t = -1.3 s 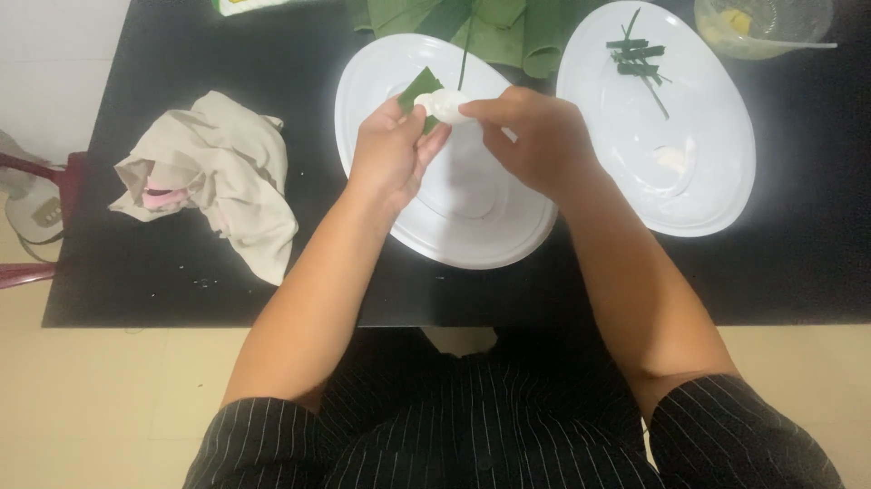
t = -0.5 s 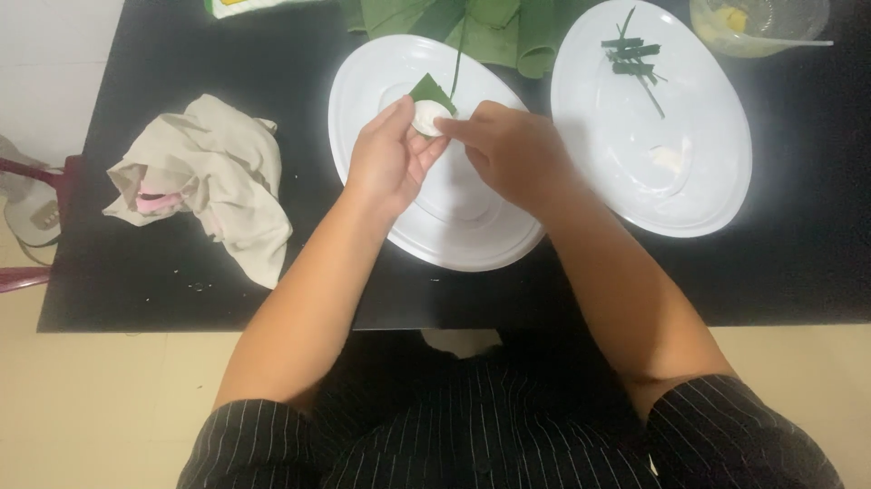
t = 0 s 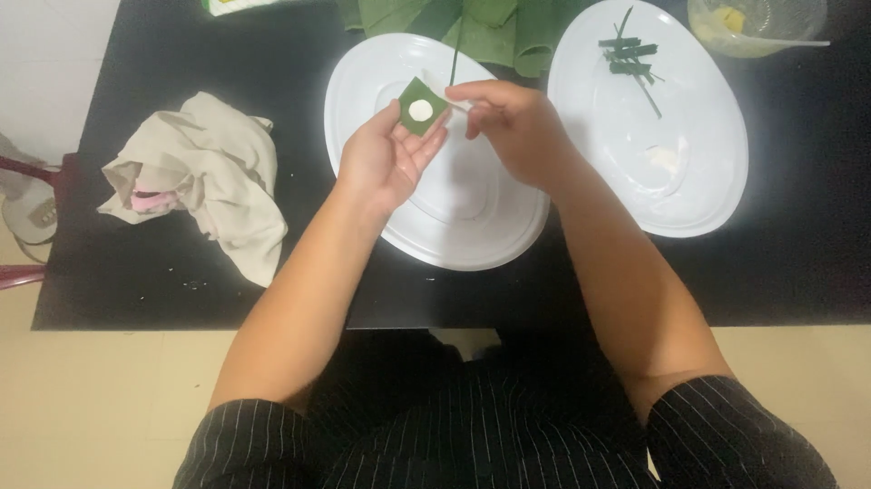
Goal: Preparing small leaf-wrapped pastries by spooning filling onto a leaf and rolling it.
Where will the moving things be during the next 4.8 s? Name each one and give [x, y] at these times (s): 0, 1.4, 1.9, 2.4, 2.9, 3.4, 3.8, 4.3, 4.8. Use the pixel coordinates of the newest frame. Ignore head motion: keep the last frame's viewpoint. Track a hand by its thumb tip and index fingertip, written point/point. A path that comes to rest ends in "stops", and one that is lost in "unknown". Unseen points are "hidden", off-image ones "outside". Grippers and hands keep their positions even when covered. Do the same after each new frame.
small green banana leaf wrapper: [421, 107] [443, 122] [444, 121] [463, 119] [452, 122] [451, 126] [454, 128] [445, 122] [442, 120]
white plastic batter spoon: [460, 106] [618, 148] stops
white plastic filling spoon: [778, 42] [804, 30] [816, 15] [683, 18] [530, 96] [528, 109] [525, 114] [518, 112] [516, 115]
left hand: [398, 103]/[420, 100] [425, 109]/[442, 106] [424, 106]/[440, 105] [446, 121]/[463, 109] [434, 126]/[452, 114] [432, 132]/[448, 120] [434, 131]/[451, 118] [431, 128]/[446, 116] [428, 125]/[439, 117]
right hand: [481, 112]/[450, 100] [786, 44]/[816, 21] [806, 29]/[803, 19] [733, 30]/[717, 29] [587, 92]/[570, 95] [574, 115]/[556, 125] [570, 117]/[550, 133] [564, 121]/[544, 142] [553, 133]/[536, 150]

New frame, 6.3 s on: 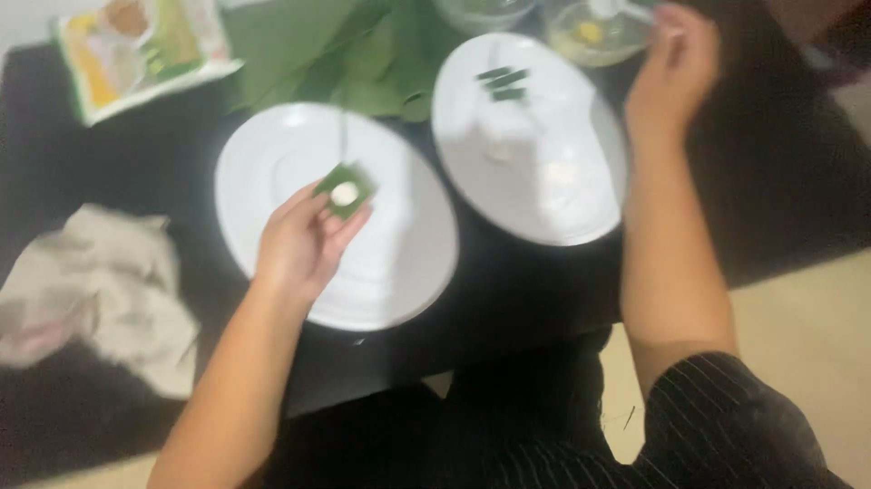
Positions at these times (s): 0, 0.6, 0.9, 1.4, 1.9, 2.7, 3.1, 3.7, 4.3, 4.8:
small green banana leaf wrapper: [344, 192] [346, 188] [346, 187] [356, 190] [358, 187] [356, 189] [356, 189] [354, 189] [351, 190] [368, 205]
white plastic filling spoon: [634, 12] [630, 44] [631, 40] [537, 44] [403, 162] [402, 163] [402, 160] [629, 12] [601, 68] [601, 68]
left hand: [328, 198]/[342, 180] [328, 192]/[344, 177] [328, 192]/[342, 178] [334, 191]/[350, 179] [332, 189]/[354, 176] [329, 190]/[354, 177] [331, 188]/[355, 179] [323, 176]/[342, 176] [305, 173]/[351, 176] [329, 179]/[373, 190]
right hand: [674, 26]/[660, 13] [660, 46]/[641, 39] [667, 47]/[650, 36] [603, 33]/[588, 34] [466, 130]/[456, 136] [466, 139]/[453, 144] [472, 140]/[459, 143] [669, 23]/[660, 9] [640, 24]/[638, 13] [383, 180]/[369, 168]

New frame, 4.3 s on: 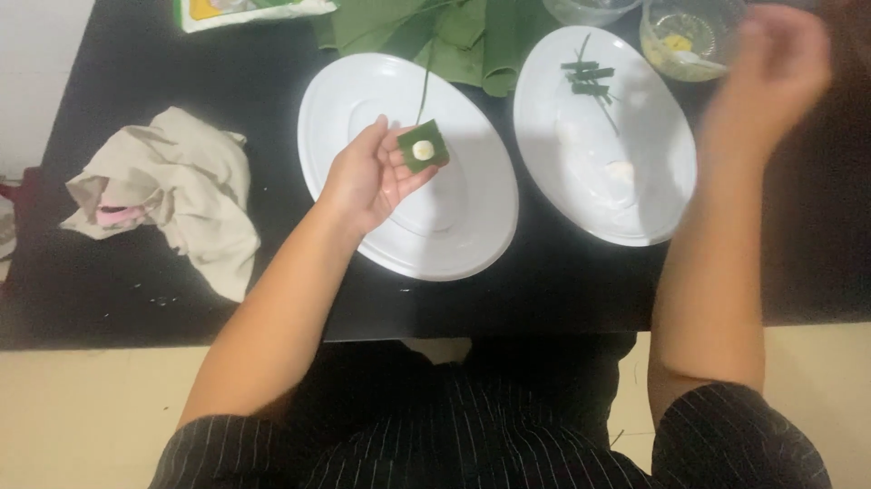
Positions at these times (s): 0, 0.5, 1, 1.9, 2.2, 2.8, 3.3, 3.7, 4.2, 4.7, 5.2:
small green banana leaf wrapper: [423, 147] [438, 164] [430, 167] [440, 175] [437, 179] [440, 179] [441, 169] [437, 170] [442, 164] stops
left hand: [385, 121]/[426, 133] [407, 132]/[444, 151] [422, 142]/[440, 145] [440, 176]/[446, 148] [447, 195]/[452, 155] [447, 185]/[453, 163] [434, 173]/[441, 158] [428, 171]/[438, 159] [435, 165]/[432, 148] [437, 168]/[437, 151] [431, 157]/[435, 155]
right hand: [744, 37]/[745, 26] [459, 142]/[449, 127] [452, 155]/[444, 151] [450, 173]/[442, 156] [450, 181]/[443, 164] [451, 180]/[442, 166] [453, 167]/[447, 165] [455, 167]/[443, 164] [449, 165]/[441, 155] [452, 161]/[444, 157] [455, 159]/[443, 157]

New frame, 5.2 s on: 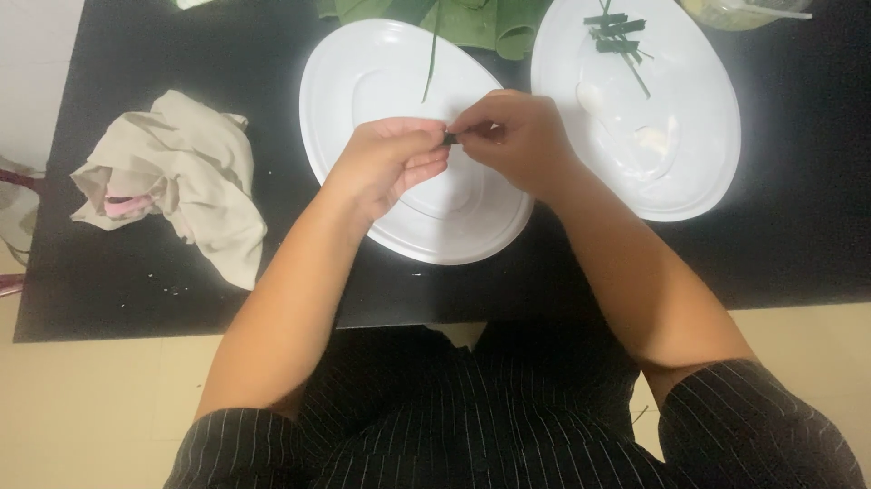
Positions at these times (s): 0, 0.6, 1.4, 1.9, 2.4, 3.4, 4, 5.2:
small green banana leaf wrapper: [450, 137] [451, 127] [375, 56] [378, 58] [422, 77] [425, 92] [435, 143] [433, 144]
thin green leaf strip: [434, 56] [434, 56] hidden hidden [433, 78] [410, 96] [440, 119] [432, 130]
left hand: [439, 132]/[444, 129] [445, 139]/[443, 126] [367, 75]/[377, 72] [368, 78]/[377, 72] [409, 94]/[412, 68] [414, 105]/[415, 93] [432, 155]/[431, 160] [444, 150]/[437, 155]
right hand: [465, 133]/[451, 132] [462, 132]/[463, 113] [457, 26]/[452, 32] [458, 46]/[461, 36] [430, 73]/[414, 73] [449, 110]/[428, 109] [437, 118]/[433, 128] [433, 139]/[435, 121]

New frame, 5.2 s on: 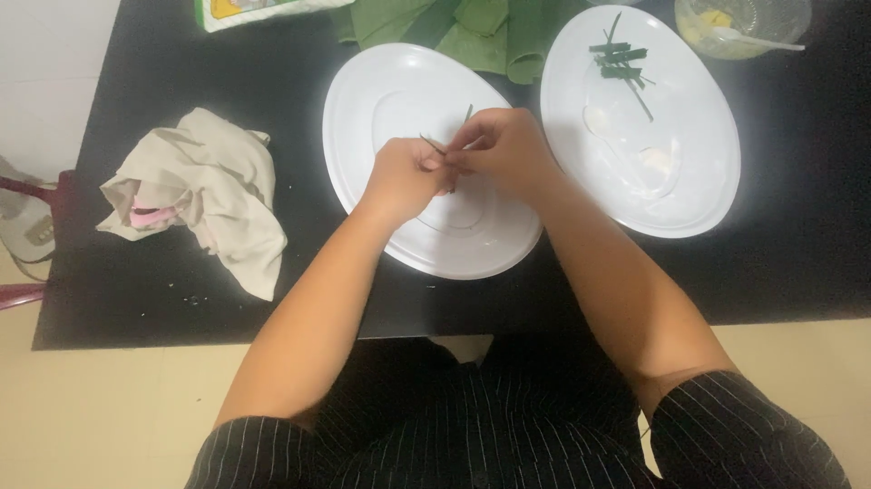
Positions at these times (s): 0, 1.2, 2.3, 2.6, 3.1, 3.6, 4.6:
thin green leaf strip: [446, 149] [447, 154] [447, 154] [446, 153] [447, 154] [447, 158] [452, 168]
left hand: [457, 169]/[450, 173] [452, 158]/[453, 162] [446, 156]/[452, 157] [444, 155]/[449, 157] [443, 156]/[438, 148] [436, 155]/[445, 152] [441, 167]/[447, 157]
right hand: [447, 159]/[449, 141] [459, 161]/[455, 148] [456, 163]/[449, 160] [454, 169]/[451, 161] [456, 173]/[444, 142] [453, 153]/[444, 149] [456, 157]/[446, 156]

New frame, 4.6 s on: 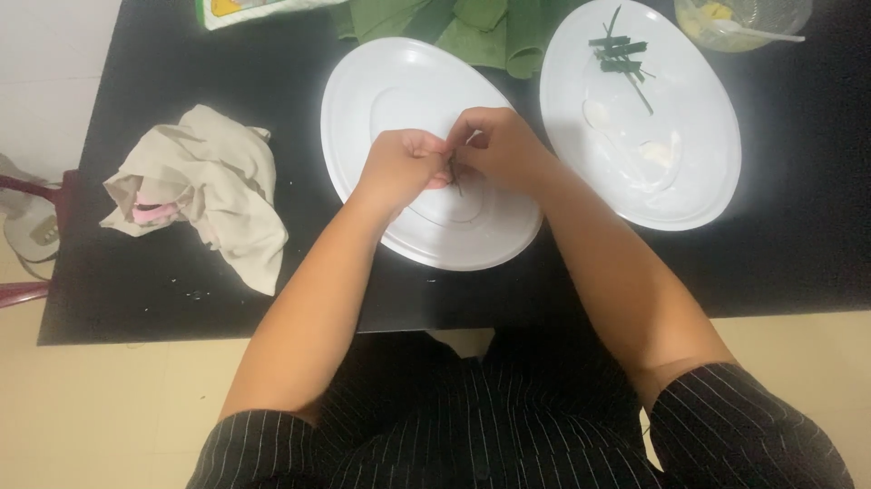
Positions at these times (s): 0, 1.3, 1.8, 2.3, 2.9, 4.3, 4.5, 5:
small green banana leaf wrapper: [450, 166] [447, 159] [448, 164] [445, 159] [443, 149] [453, 118] [454, 118] [430, 105]
thin green leaf strip: [453, 163] [446, 165] [448, 157] [446, 154] [448, 141] [460, 112] [465, 110] [442, 114]
left hand: [441, 161]/[448, 152] [433, 155]/[444, 156] [437, 152]/[446, 154] [429, 150]/[440, 153] [429, 140]/[440, 143] [423, 128]/[431, 142] [423, 125]/[439, 134] [408, 128]/[415, 129]
right hand: [457, 152]/[446, 151] [441, 178]/[437, 154] [456, 162]/[447, 153] [460, 156]/[456, 158] [465, 139]/[467, 146] [497, 108]/[503, 107] [499, 103]/[511, 106] [463, 117]/[475, 113]

